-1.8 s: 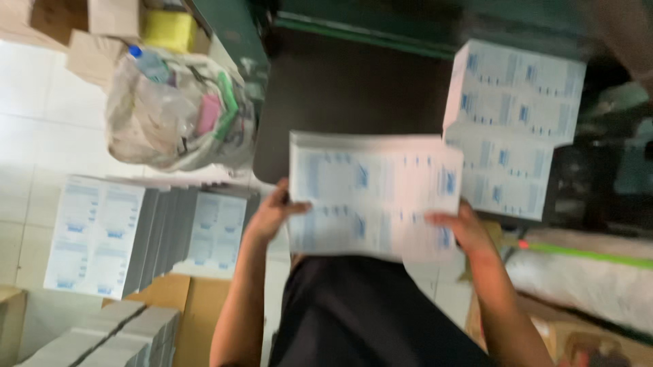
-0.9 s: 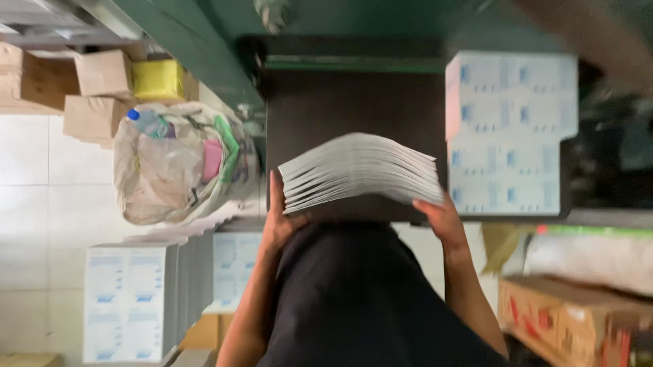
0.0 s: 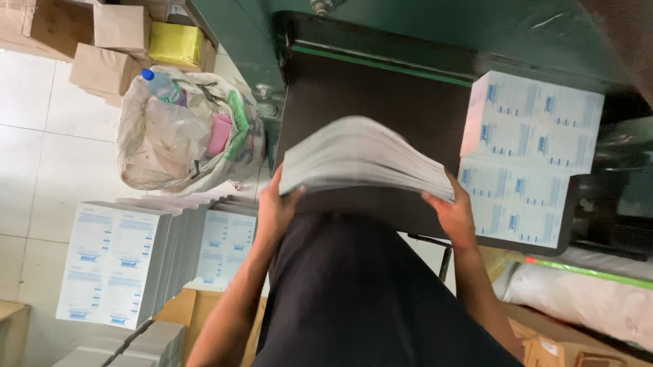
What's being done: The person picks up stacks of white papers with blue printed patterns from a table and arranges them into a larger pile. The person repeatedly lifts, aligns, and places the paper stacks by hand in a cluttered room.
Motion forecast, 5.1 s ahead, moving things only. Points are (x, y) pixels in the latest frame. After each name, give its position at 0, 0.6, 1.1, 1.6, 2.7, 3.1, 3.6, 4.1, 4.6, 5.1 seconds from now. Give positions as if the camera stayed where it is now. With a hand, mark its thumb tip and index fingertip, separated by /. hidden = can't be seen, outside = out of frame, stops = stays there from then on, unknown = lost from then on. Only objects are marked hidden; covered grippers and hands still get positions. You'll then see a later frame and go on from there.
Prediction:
stack of white sheets with blue print: (363, 155) (368, 165) (364, 169) (363, 158) (365, 181) (364, 176) (363, 172) (357, 178) (352, 182) (336, 156)
left hand: (306, 194)/(289, 165) (316, 203)/(300, 163) (307, 198)/(286, 160) (306, 188)/(289, 147) (315, 212)/(282, 171) (310, 204)/(284, 161) (303, 201)/(285, 164) (301, 200)/(285, 164) (295, 203)/(291, 166) (283, 155)/(228, 115)
right hand: (418, 199)/(437, 173) (411, 195)/(434, 164) (410, 209)/(427, 184) (403, 183)/(417, 146) (420, 205)/(436, 175) (410, 199)/(433, 168) (413, 214)/(429, 184) (399, 203)/(413, 165) (362, 218)/(371, 151) (375, 196)/(389, 158)

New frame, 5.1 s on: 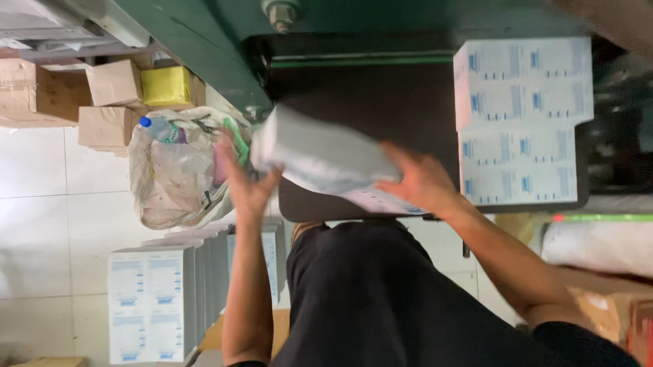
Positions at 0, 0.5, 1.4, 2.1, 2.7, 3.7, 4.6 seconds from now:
stack of white sheets with blue print: (332, 160) (345, 170) (354, 204) (359, 196) (357, 156) (369, 192) (374, 188)
left hand: (282, 170)/(223, 143) (325, 171)/(329, 189) (344, 196)/(317, 182) (348, 193)/(329, 188) (348, 245)/(337, 226) (351, 237)/(319, 198) (345, 230)/(318, 199)
right hand: (377, 190)/(382, 151) (365, 182)/(382, 177) (377, 204)/(389, 189) (360, 187)/(380, 175) (412, 223)/(409, 211) (417, 221)/(419, 184) (422, 211)/(421, 189)

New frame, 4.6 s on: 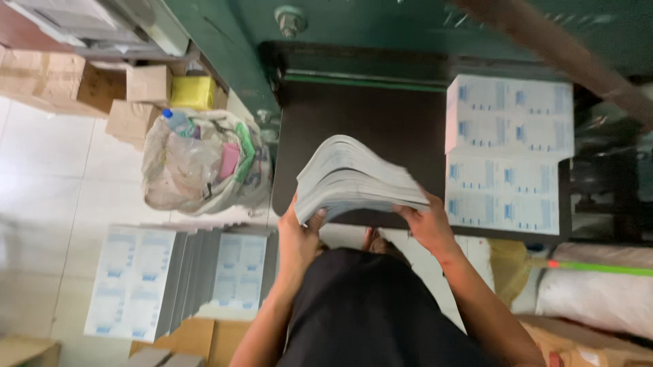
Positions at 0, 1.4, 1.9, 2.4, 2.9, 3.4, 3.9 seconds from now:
stack of white sheets with blue print: (355, 181) (359, 169) (365, 184) (359, 168) (360, 180) (358, 169) (358, 182)
left hand: (324, 215)/(303, 183) (332, 200)/(304, 164) (340, 221)/(311, 177) (331, 204)/(323, 182) (336, 217)/(313, 186) (326, 204)/(308, 175) (327, 217)/(299, 185)
right hand: (398, 210)/(400, 190) (378, 187)/(391, 168) (385, 211)/(396, 188) (392, 199)/(405, 193) (388, 212)/(394, 197) (390, 204)/(395, 201) (387, 220)/(398, 203)

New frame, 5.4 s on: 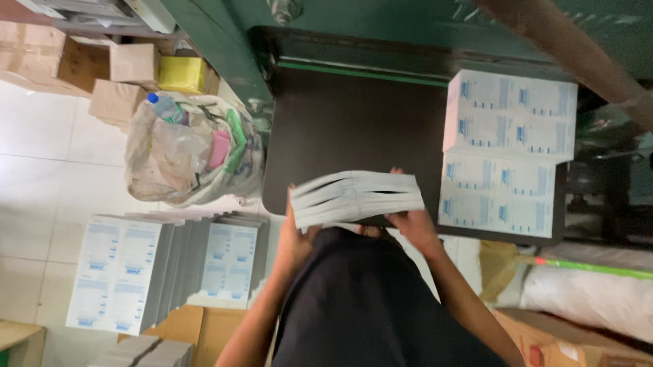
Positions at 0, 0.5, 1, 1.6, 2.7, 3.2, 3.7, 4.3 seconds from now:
stack of white sheets with blue print: (356, 198) (358, 190) (354, 191) (346, 197) (366, 196) (369, 177) (368, 166) (369, 170)
left hand: (322, 229)/(291, 193) (322, 227)/(304, 179) (316, 221)/(303, 179) (314, 221)/(298, 179) (322, 206)/(314, 195) (314, 209)/(294, 175) (316, 202)/(297, 171) (312, 209)/(288, 172)
right hand: (388, 220)/(400, 179) (370, 202)/(380, 190) (380, 217)/(385, 175) (354, 223)/(334, 175) (404, 197)/(412, 183) (407, 190)/(423, 172) (418, 192)/(437, 157) (418, 193)/(435, 159)

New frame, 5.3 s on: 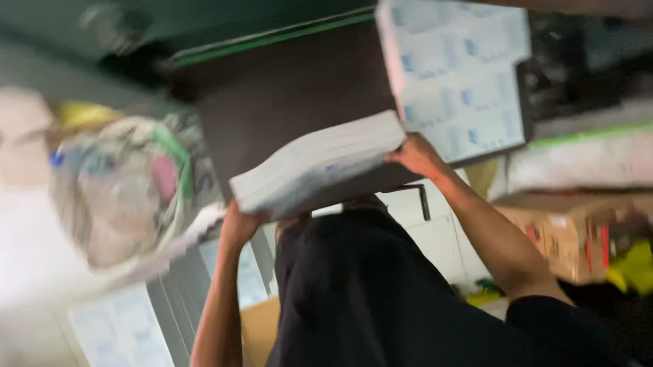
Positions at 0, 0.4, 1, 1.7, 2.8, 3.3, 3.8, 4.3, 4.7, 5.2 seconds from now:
stack of white sheets with blue print: (319, 164) (369, 195) (477, 118) (469, 112) (481, 115) (498, 119) (492, 137) (487, 124) (487, 131) (487, 131)
tall stack of white sheets with blue print: (455, 28) (455, 28) (455, 28) (455, 28) (455, 28) (455, 28) (455, 28) (455, 28) (455, 28) (454, 45)
left hand: (272, 216)/(254, 194) (315, 221)/(311, 206) (438, 134)/(422, 140) (433, 142)/(407, 150) (430, 157)/(414, 156) (458, 171)/(442, 158) (449, 172)/(417, 171) (445, 154)/(420, 152) (415, 64)/(388, 81) (436, 34)/(406, 40)
right hand: (380, 164)/(390, 155) (428, 189)/(423, 172) (530, 107)/(527, 102) (536, 107)/(524, 113) (552, 117)/(539, 117) (550, 125)/(551, 117) (555, 146)/(554, 139) (549, 136)/(545, 129) (557, 34)/(563, 22) (534, 27)/(524, 28)

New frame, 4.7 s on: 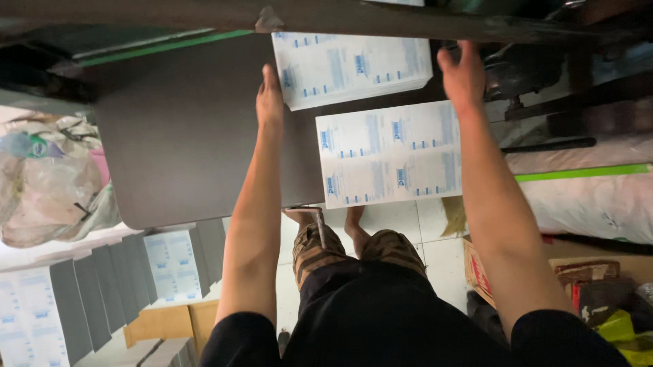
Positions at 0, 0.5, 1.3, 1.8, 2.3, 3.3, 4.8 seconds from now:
stack of white sheets with blue print: (391, 154) (391, 154) (391, 146) (415, 170) (276, 178) (183, 172) (183, 172)
tall stack of white sheets with blue print: (352, 53) (350, 53) (350, 42) (350, 42) (350, 42) (350, 42) (401, 168)
left hand: (268, 71)/(273, 87) (270, 39)/(280, 44) (335, 189)/(325, 177) (368, 203)/(343, 194) (223, 219)/(220, 216) (199, 148)/(191, 135) (295, 170)/(280, 163)
right hand: (439, 47)/(453, 33) (415, 37)/(410, 38) (437, 163)/(455, 158) (468, 186)/(485, 182) (333, 197)/(347, 185) (402, 101)/(410, 95) (453, 176)/(463, 160)

